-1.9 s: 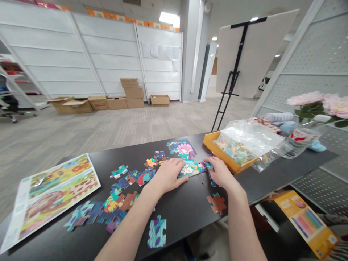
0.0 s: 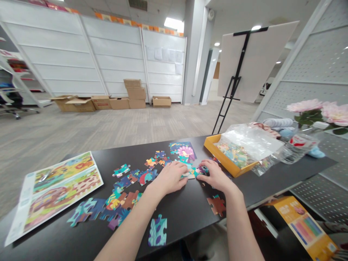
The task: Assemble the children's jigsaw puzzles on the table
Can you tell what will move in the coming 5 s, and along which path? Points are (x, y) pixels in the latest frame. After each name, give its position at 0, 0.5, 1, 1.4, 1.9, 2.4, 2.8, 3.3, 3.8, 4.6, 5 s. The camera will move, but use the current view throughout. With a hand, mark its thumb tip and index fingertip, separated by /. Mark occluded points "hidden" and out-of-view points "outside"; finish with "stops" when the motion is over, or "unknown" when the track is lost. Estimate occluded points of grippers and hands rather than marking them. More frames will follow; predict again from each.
teal and purple puzzle piece: (201, 172) (200, 172) (200, 173) (199, 173) (199, 173) (199, 173) (198, 171) (197, 169) (204, 172) (185, 195) (186, 201)
left hand: (187, 178)/(188, 175) (187, 179)/(187, 176) (185, 179)/(187, 169) (180, 177)/(177, 174) (182, 180)/(179, 173) (185, 180)/(186, 176) (185, 179)/(186, 176) (185, 179)/(186, 177) (186, 173)/(188, 170) (183, 207)/(184, 190) (182, 214)/(185, 195)
right hand: (198, 176)/(199, 168) (199, 179)/(197, 169) (199, 178)/(195, 170) (199, 178)/(195, 170) (199, 178)/(195, 170) (199, 178)/(196, 169) (199, 176)/(196, 167) (200, 167)/(198, 162) (205, 166)/(207, 166) (217, 172)/(216, 170) (223, 180)/(221, 172)

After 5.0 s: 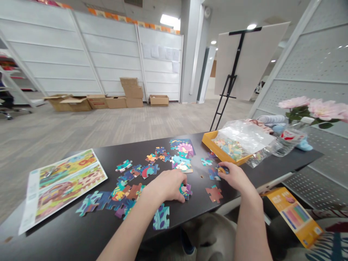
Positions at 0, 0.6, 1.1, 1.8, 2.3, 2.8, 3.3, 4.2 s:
green and yellow puzzle piece: (152, 195) (152, 195) (149, 192) (194, 164) (192, 166) stops
left hand: (183, 202)/(185, 186) (130, 183)/(131, 181) (145, 201)/(149, 187) (185, 173)/(187, 165) (184, 173)/(185, 172) (184, 173)/(192, 169) (184, 173)/(191, 169) (181, 202)/(183, 186)
right hand: (219, 172)/(217, 165) (219, 167)/(215, 162) (200, 160)/(198, 158) (196, 163)/(200, 161) (197, 165)/(195, 162) (203, 160)/(201, 160) (196, 168)/(196, 166) (201, 161)/(201, 163)

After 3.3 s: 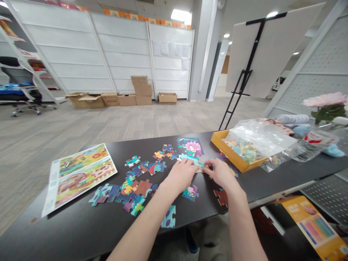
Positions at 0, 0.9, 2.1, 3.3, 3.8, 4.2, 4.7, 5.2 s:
teal and purple puzzle piece: (190, 193) (190, 192) (173, 167) (176, 169) stops
light blue puzzle piece with leaf pattern: (169, 217) (169, 217) (169, 217) (169, 217) (169, 217) (169, 217) (169, 214) (179, 196)
left hand: (192, 173)/(199, 169) (188, 202)/(191, 186) (173, 172)/(177, 164) (143, 159)/(145, 158) (136, 168)/(137, 168) (163, 202)/(165, 187) (170, 221)/(170, 204) (178, 184)/(174, 186)
right hand: (204, 168)/(204, 166) (210, 161)/(209, 163) (201, 165)/(200, 165) (198, 168)/(197, 167) (198, 166)/(198, 166) (193, 168)/(192, 169) (197, 168)/(196, 168) (206, 164)/(205, 164)

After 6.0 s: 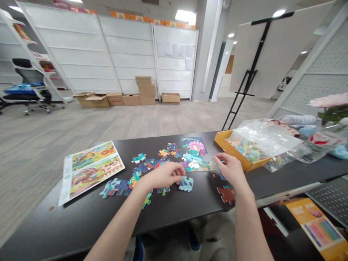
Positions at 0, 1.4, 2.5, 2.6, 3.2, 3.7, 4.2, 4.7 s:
light blue puzzle piece with leaf pattern: (186, 184) (184, 189) (181, 191) stops
left hand: (182, 181)/(184, 179) (180, 189)/(181, 187) (176, 182)/(174, 186) (171, 175)/(168, 179) (133, 161)/(132, 162) (134, 173)/(135, 172) (113, 194)/(121, 180) (109, 199)/(114, 184)
right hand: (215, 157)/(214, 160) (239, 168)/(235, 168) (242, 170)/(237, 171) (242, 168)/(237, 168) (221, 161)/(220, 160) (210, 157)/(210, 157) (207, 157)/(207, 158) (207, 158)/(207, 159)

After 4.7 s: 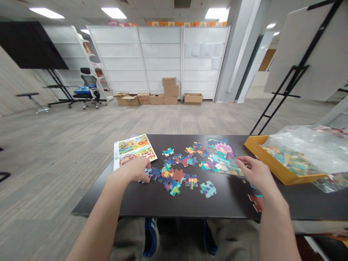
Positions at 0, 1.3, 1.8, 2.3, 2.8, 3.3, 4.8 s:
aqua and navy seaweed puzzle piece: (147, 173) (213, 162) (219, 161) (216, 162) (208, 166) (161, 161) (152, 174)
teal puzzle piece with orange fish: (166, 171) (166, 171) (166, 171) (166, 171) (166, 171) (166, 171) (173, 163)
left hand: (145, 181)/(149, 170) (211, 163)/(205, 162) (197, 162)/(200, 163) (187, 160)/(187, 156) (205, 171)/(209, 159) (163, 165)/(165, 157) (180, 160)/(176, 158)
right hand: (238, 161)/(236, 162) (209, 170)/(210, 171) (222, 166)/(220, 165) (225, 164)/(220, 164) (213, 165)/(210, 166) (213, 173)/(212, 174) (224, 168)/(224, 170)

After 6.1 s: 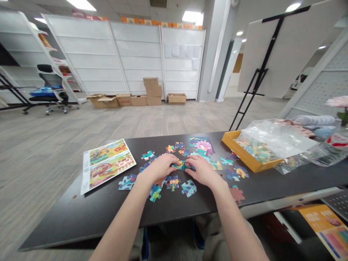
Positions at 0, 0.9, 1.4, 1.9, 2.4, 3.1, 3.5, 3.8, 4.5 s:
blue puzzle piece with red curve: (165, 160) (165, 160) (165, 160) (165, 160) (165, 160) (165, 160) (161, 158) (153, 160) (161, 157)
left hand: (177, 168)/(181, 167) (178, 169)/(180, 166) (180, 170)/(178, 167) (182, 171)/(181, 170) (184, 171)/(183, 169) (151, 158)/(152, 155) (161, 162)/(162, 155) (148, 157)/(152, 155) (165, 161)/(165, 153)
right hand: (186, 170)/(185, 165) (186, 170)/(184, 167) (186, 169)/(184, 167) (186, 170)/(185, 168) (193, 166)/(192, 164) (208, 160)/(206, 159) (207, 161)/(205, 160) (207, 161)/(205, 160) (215, 155)/(213, 156)

